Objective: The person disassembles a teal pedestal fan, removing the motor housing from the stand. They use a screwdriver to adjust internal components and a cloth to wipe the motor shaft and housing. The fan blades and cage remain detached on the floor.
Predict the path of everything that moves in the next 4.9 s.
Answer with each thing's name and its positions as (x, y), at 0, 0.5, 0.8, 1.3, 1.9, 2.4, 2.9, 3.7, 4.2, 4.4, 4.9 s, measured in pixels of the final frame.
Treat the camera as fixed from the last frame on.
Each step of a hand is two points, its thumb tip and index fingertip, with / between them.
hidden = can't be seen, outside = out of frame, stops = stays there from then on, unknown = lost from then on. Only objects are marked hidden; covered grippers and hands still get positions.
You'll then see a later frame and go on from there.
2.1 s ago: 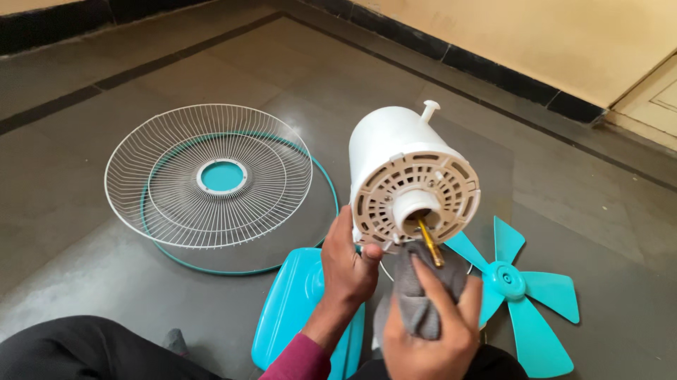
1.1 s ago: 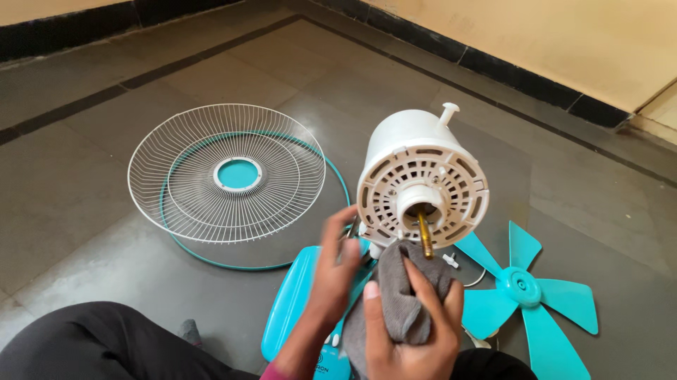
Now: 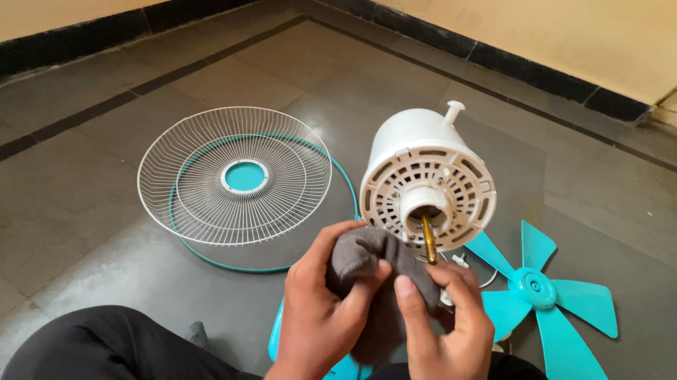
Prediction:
gray cloth: (372, 280) (381, 261) (383, 252) (369, 210) (364, 218) (372, 196) (386, 165) (359, 278) (316, 323) (326, 330) (387, 357)
fan body with white motor housing and teal stand: (426, 182) (431, 179) (432, 173) (436, 177) (425, 174) (429, 174) (427, 173) (416, 192) stops
left hand: (382, 270)/(364, 231) (394, 252)/(374, 220) (393, 243)/(375, 219) (376, 195)/(363, 174) (376, 199)/(360, 187) (382, 196)/(371, 163) (404, 177)/(391, 143) (369, 258)/(348, 241) (340, 343)/(321, 313) (351, 343)/(336, 316) (408, 369)/(402, 336)
right hand: (405, 285)/(424, 266) (413, 234)/(505, 168) (404, 195)/(475, 141) (402, 208)/(487, 157) (402, 214)/(474, 151) (401, 214)/(478, 147) (392, 210)/(477, 146) (426, 259)/(510, 173) (434, 330)/(436, 313) (472, 325)/(471, 313) outside

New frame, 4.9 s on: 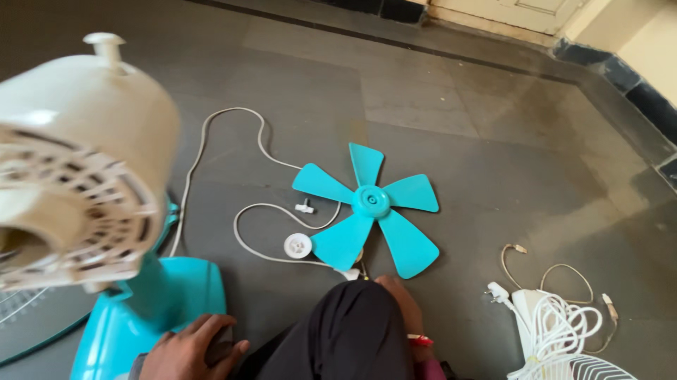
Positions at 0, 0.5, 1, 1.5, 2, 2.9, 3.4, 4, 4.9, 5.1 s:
gray cloth: (218, 350) outside hidden hidden hidden hidden hidden hidden hidden hidden
fan body with white motor housing and teal stand: (74, 174) (74, 174) (69, 161) (130, 157) (125, 154) (123, 154) (137, 147) (128, 147) (135, 145) (134, 144)
yellow and red tester screwdriver: hidden (403, 273) (283, 258) (285, 216) (245, 204) (251, 177) (192, 174) (268, 115) (230, 125) (230, 106)
left hand: (245, 348)/(232, 317) (195, 350)/(169, 357) outside (92, 194)/outside (89, 194)/outside (83, 196)/outside (81, 188)/outside (92, 192)/outside (104, 197)/outside (106, 198)/outside
right hand: (380, 302)/(381, 298) (402, 269)/(390, 254) (277, 236)/(265, 236) (264, 205)/(260, 211) (218, 189)/(218, 181) (196, 164)/(211, 163) (140, 145)/(157, 148) (180, 142)/(194, 126) (138, 127)/(166, 118) (143, 119)/(164, 109)

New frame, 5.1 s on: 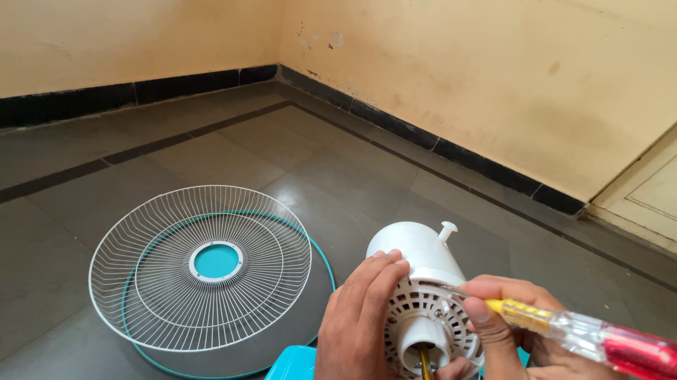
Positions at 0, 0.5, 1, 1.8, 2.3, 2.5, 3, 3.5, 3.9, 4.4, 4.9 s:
yellow and red tester screwdriver: (552, 325) (576, 341) (543, 334) (543, 308) (496, 363) (474, 364) (470, 366) (519, 373) (521, 378) outside outside
left hand: (465, 360)/(398, 267) (465, 358)/(398, 268) (465, 356)/(398, 266) (445, 343)/(399, 265) (440, 339)/(398, 265) (425, 328)/(399, 270) (420, 327)/(399, 270) (445, 371)/(380, 266) outside/(379, 272) outside/(379, 267) outside/(375, 270)
right hand: (474, 302)/(479, 294) (491, 306)/(494, 296) (467, 303)/(472, 297) (467, 291)/(519, 276) (465, 330)/(480, 333) (454, 329)/(475, 339) (438, 323)/(458, 325) (489, 351)/(493, 350) (520, 355)/(487, 354) outside/(485, 363) outside/(509, 376)

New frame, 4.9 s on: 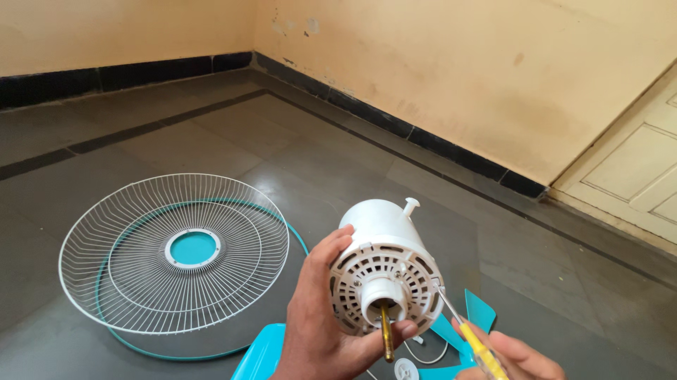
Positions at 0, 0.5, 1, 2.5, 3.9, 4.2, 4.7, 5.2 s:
fan body with white motor housing and teal stand: (384, 264) (389, 266) (388, 265) (379, 257) (372, 260) stops
yellow and red tester screwdriver: (487, 357) (476, 335) (471, 345) (463, 352) (474, 359) (471, 356) (474, 349) (474, 356)
left hand: (414, 330)/(347, 237) (419, 333)/(351, 239) (418, 334)/(349, 240) (422, 321)/(344, 234) (413, 322)/(370, 238) stops
right hand: (507, 362)/(472, 340) (476, 348)/(475, 323) (481, 355)/(468, 332) (471, 377)/(461, 328) (479, 378)/(461, 327) (478, 377)/(459, 324) (483, 370)/(462, 320) (486, 372)/(461, 325)

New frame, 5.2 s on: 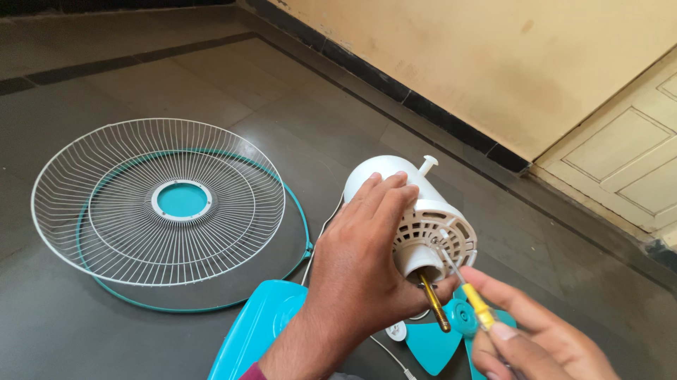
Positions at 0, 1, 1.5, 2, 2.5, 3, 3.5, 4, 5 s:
fan body with white motor housing and teal stand: (409, 217) (404, 215) (405, 216) (402, 217) (408, 217) (405, 214) (404, 215) (401, 216) (386, 214)
yellow and red tester screwdriver: (486, 317) (488, 302) (499, 299) (485, 288) (499, 318) (484, 285) (473, 278) (469, 278) (490, 273)
left hand: (449, 279)/(412, 192) (442, 272)/(407, 193) (442, 273)/(405, 192) (443, 273)/(406, 195) (463, 278)/(407, 195) (445, 270)/(405, 192) (447, 269)/(406, 191) (444, 269)/(403, 194) (436, 260)/(395, 190)
right hand: (499, 331)/(473, 288) (487, 311)/(467, 261) (512, 343)/(466, 269) (503, 304)/(465, 263) (472, 284)/(457, 285) (476, 290)/(461, 278) (468, 288)/(450, 273) (471, 290)/(453, 270) (470, 273)/(458, 254)

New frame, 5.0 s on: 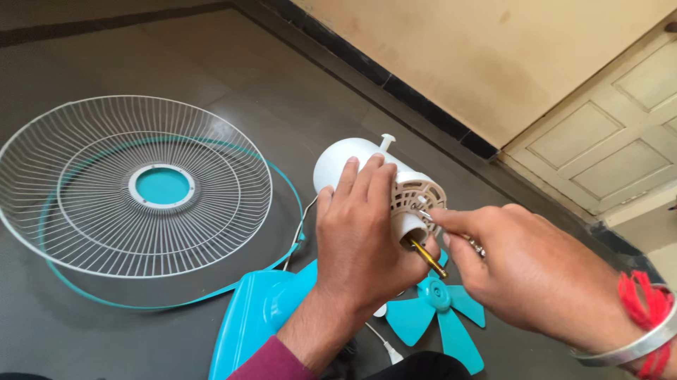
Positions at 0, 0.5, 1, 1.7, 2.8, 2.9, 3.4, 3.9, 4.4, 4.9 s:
fan body with white motor housing and teal stand: (381, 190) (375, 188) (402, 190) (428, 200) (420, 212) (423, 213) (420, 212) (427, 207) (413, 204) (426, 211)
yellow and red tester screwdriver: (474, 245) (460, 231) (489, 288) (458, 256) (447, 164) (445, 153) (445, 120) (509, 163) (457, 195) (471, 213)
left hand: (427, 233)/(390, 167) (417, 228)/(386, 166) (444, 246)/(395, 156) (434, 263)/(406, 166) (418, 254)/(406, 169) (418, 254)/(408, 169) (418, 256)/(405, 170) (421, 213)/(406, 166) (419, 202)/(416, 173) (418, 202)/(417, 164)
right hand: (456, 245)/(444, 229) (479, 253)/(446, 204) (463, 289)/(473, 238) (464, 270)/(458, 239) (453, 160)/(440, 161) (451, 141)/(445, 148) (430, 126)/(425, 131) (530, 156)/(502, 144) (448, 195)/(432, 182) (459, 216)/(459, 197)

